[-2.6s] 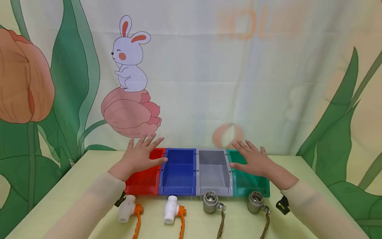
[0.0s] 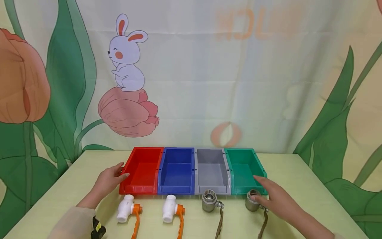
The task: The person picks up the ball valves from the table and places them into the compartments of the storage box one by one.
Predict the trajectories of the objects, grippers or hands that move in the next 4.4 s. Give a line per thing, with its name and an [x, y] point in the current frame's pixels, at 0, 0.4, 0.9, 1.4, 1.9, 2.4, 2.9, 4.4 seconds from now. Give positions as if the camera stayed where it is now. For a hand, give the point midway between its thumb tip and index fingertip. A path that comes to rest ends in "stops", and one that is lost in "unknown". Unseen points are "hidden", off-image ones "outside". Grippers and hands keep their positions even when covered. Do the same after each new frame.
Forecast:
steel ball valve with brown handle: [254, 202] [254, 202] [254, 202] [255, 202] [255, 202] [254, 201] [255, 201] [258, 174]
right hand: [240, 179] [243, 185] [248, 190] [247, 195] [247, 197] [247, 196] [248, 194] [251, 170]

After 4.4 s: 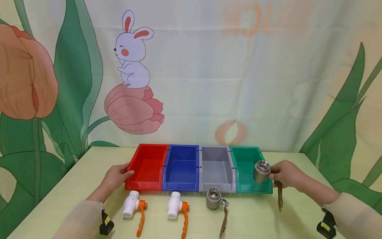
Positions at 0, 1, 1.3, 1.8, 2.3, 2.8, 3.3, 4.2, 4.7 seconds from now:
steel ball valve with brown handle: [263, 173] [258, 152] [255, 151] [250, 149] [246, 151] [244, 154] [241, 156] stops
right hand: [256, 169] [250, 151] [247, 149] [243, 146] [240, 148] [237, 150] [237, 154] stops

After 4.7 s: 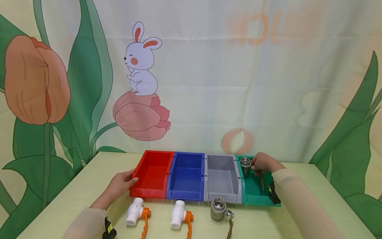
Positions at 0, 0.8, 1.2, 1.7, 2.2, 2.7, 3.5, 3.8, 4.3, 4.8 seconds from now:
right hand: [241, 164] [241, 165] [241, 166] [241, 166] [241, 166] [240, 166] [241, 161] [242, 157] [240, 152] [238, 153]

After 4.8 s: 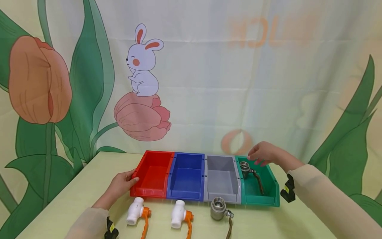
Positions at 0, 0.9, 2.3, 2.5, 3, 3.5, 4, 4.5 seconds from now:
right hand: [238, 154] [236, 175] [219, 203] [218, 204] [217, 207] stops

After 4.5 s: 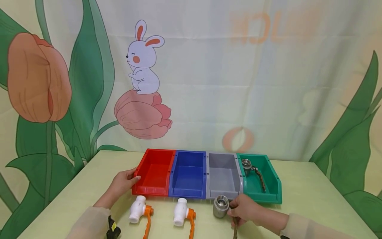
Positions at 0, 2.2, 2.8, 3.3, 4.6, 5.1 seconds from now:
steel ball valve with brown handle: [223, 208] [227, 173] [227, 163] [224, 154] [223, 148] [222, 148]
right hand: [219, 205] [223, 171] [224, 161] [222, 153] [218, 148] [218, 149]

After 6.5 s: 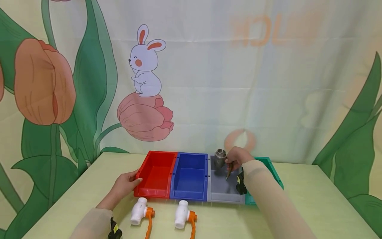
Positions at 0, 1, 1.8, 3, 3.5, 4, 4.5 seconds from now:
steel ball valve with brown handle: [221, 159] [220, 162] [218, 165] [217, 167] stops
right hand: [217, 158] [215, 160] [214, 161] [214, 165] stops

